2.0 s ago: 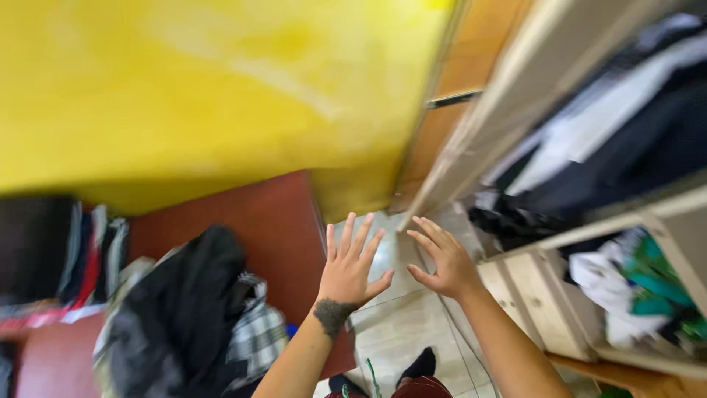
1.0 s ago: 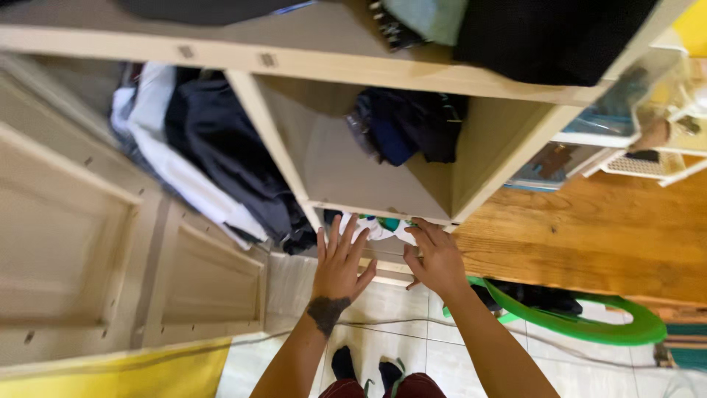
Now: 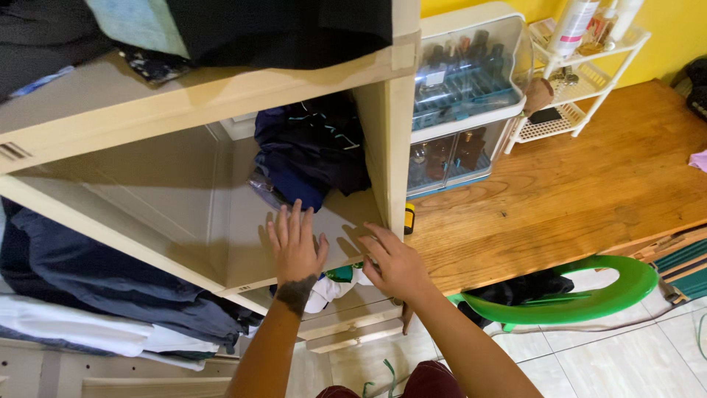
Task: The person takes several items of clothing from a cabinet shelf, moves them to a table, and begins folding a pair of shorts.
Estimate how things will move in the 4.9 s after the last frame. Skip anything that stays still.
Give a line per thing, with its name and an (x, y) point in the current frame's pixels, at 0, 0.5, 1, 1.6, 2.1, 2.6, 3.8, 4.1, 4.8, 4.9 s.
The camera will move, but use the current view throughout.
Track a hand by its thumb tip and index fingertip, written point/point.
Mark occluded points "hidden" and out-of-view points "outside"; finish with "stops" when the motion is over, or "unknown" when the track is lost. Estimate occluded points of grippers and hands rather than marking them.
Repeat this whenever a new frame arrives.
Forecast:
navy blue clothes bundle: (306, 155) (306, 155) (304, 156) (297, 208) (304, 223) (297, 224) (321, 223) (327, 220) (323, 249) (328, 252)
left hand: (321, 236)/(309, 209) (311, 227)/(303, 199) (308, 214)/(306, 212) (321, 288)/(318, 281) (300, 262)/(289, 229) (299, 262)/(300, 252) (336, 292)/(338, 262) (349, 296)/(342, 263) (291, 277)/(274, 265) (285, 264)/(273, 255)
right hand: (367, 260)/(364, 238) (360, 262)/(358, 234) (364, 268)/(363, 243) (334, 264)/(320, 227) (344, 285)/(330, 268) (331, 272)/(327, 223) (340, 251)/(351, 230) (339, 249)/(349, 230) (358, 259)/(341, 229) (369, 266)/(342, 239)

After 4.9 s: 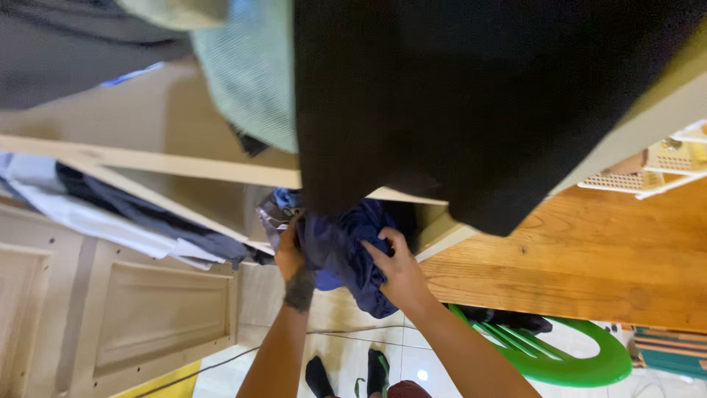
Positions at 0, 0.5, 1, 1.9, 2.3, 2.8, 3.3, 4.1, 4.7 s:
navy blue clothes bundle: (348, 252) (354, 259) (316, 261) outside outside outside outside outside outside
left hand: (304, 231)/(296, 219) (297, 180)/(291, 171) (277, 283)/(268, 222) outside outside outside outside outside outside
right hand: (380, 273)/(365, 243) (397, 292)/(375, 270) (337, 288)/(313, 280) outside outside outside outside outside outside

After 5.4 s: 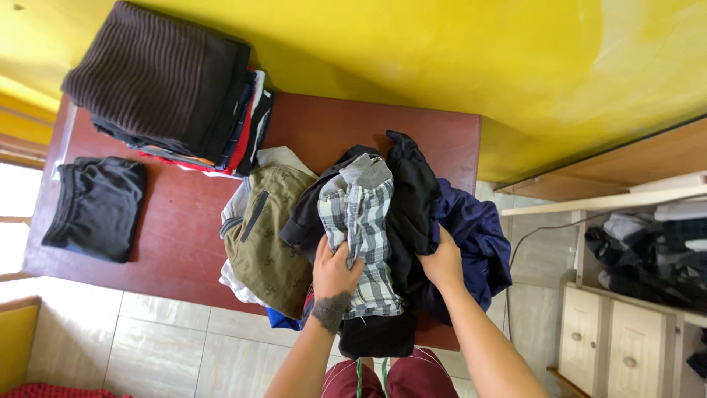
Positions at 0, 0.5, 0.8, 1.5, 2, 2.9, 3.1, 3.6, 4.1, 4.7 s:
navy blue clothes bundle: (472, 243) (451, 201) (464, 204) (465, 220) stops
plaid shorts with grey waistband: (359, 232) (358, 216) (371, 213) (361, 214) stops
black garment: (411, 205) (398, 168) (418, 183) (412, 191) stops
dark garment with red stripe: (309, 227) (312, 271) (322, 261) (313, 269) (313, 269) (310, 248) stops
left hand: (358, 259)/(350, 243) (391, 255)/(382, 248) (382, 237)/(364, 218) (377, 245)/(363, 216) (302, 264)/(274, 241) (301, 234)/(287, 209) (302, 232)/(281, 205) (303, 230)/(283, 211) (304, 238)/(285, 212) (302, 243)/(281, 215)
right hand: (417, 248)/(434, 223) (420, 216)/(422, 192) (435, 230)/(439, 196) (387, 271)/(372, 218) (351, 280)/(338, 234) (330, 267)/(330, 224) (325, 262)/(330, 223) (326, 259)/(330, 223) (328, 260)/(335, 223) (329, 262)/(343, 223)

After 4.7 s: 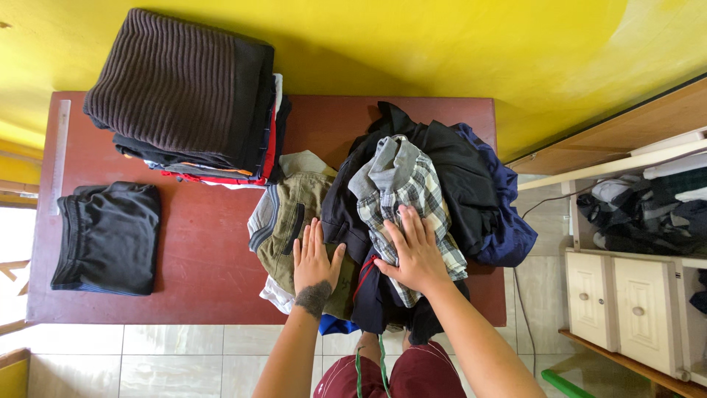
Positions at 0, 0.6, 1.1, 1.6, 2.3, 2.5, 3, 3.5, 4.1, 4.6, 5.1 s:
plaid shorts with grey waistband: (405, 210) (407, 211) (398, 219) (376, 224) outside outside outside outside outside outside outside
left hand: (342, 246)/(315, 221) (342, 247)/(315, 222) (377, 234)/(362, 221) (323, 267)/(320, 245) outside outside outside outside outside outside outside
right hand: (376, 262)/(388, 220) (393, 232)/(405, 196) (399, 251)/(396, 231) (348, 217)/(346, 201) outside outside outside outside outside outside outside

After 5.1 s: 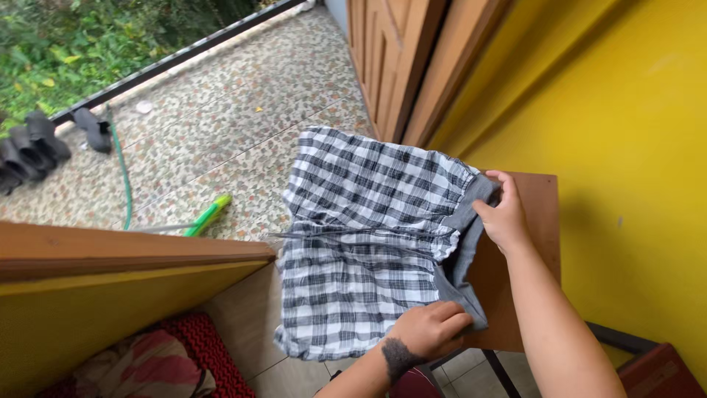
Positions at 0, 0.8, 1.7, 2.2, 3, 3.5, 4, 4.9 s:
plaid shorts with grey waistband: (370, 238) (406, 240) (435, 248) (451, 245) stops
left hand: (461, 336)/(466, 321) (411, 246)/(414, 229) (415, 246)/(418, 226) (447, 236)/(442, 200) (483, 212)/(484, 185) (418, 187)/(400, 161) (467, 217)/(462, 185) (344, 212)/(338, 199)
right hand: (473, 201)/(486, 172) (485, 284)/(480, 260) (488, 236)/(505, 218) (501, 208)/(529, 181) (498, 205)/(518, 176) (501, 202)/(519, 174) (501, 203)/(518, 175) (496, 217)/(506, 183)

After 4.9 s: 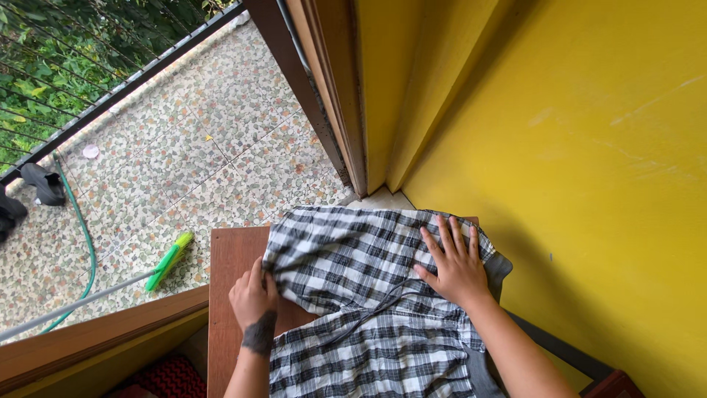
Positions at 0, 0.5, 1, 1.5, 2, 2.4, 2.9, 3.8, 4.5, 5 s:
plaid shorts with grey waistband: (376, 301) (359, 319) stops
left hand: (267, 273)/(259, 259) (282, 316)/(264, 287) (331, 272)/(309, 239) (396, 281)/(390, 242) (297, 234)/(283, 203) (392, 297)/(393, 259) (303, 257)/(289, 222) stops
right hand: (416, 267)/(424, 229) (391, 317)/(386, 269) (388, 290)/(411, 246) (395, 285)/(417, 244) (392, 283)/(417, 243) (394, 283)/(417, 244) (392, 268)/(416, 241) (370, 277)/(397, 245) (383, 261)/(418, 233) (388, 265)/(417, 234)

